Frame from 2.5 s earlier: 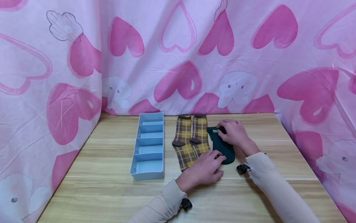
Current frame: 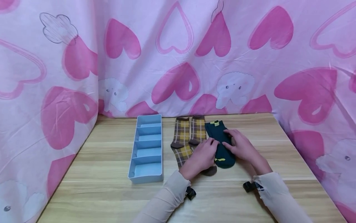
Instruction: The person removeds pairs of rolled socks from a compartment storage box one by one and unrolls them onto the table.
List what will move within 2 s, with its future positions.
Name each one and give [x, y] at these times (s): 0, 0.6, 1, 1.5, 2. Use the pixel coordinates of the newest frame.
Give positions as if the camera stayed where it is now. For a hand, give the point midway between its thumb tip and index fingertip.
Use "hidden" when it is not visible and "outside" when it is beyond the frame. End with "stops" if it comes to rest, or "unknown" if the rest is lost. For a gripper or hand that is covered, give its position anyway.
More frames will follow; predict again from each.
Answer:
dark green sock with yellow marks: [223, 144] [224, 145] [231, 144] [240, 143] [241, 143]
dark green sock with yellow marks: [212, 136] [213, 137] [218, 142] [222, 143] [222, 143]
right hand: [225, 137] [230, 138] [238, 140] [243, 142] [243, 141]

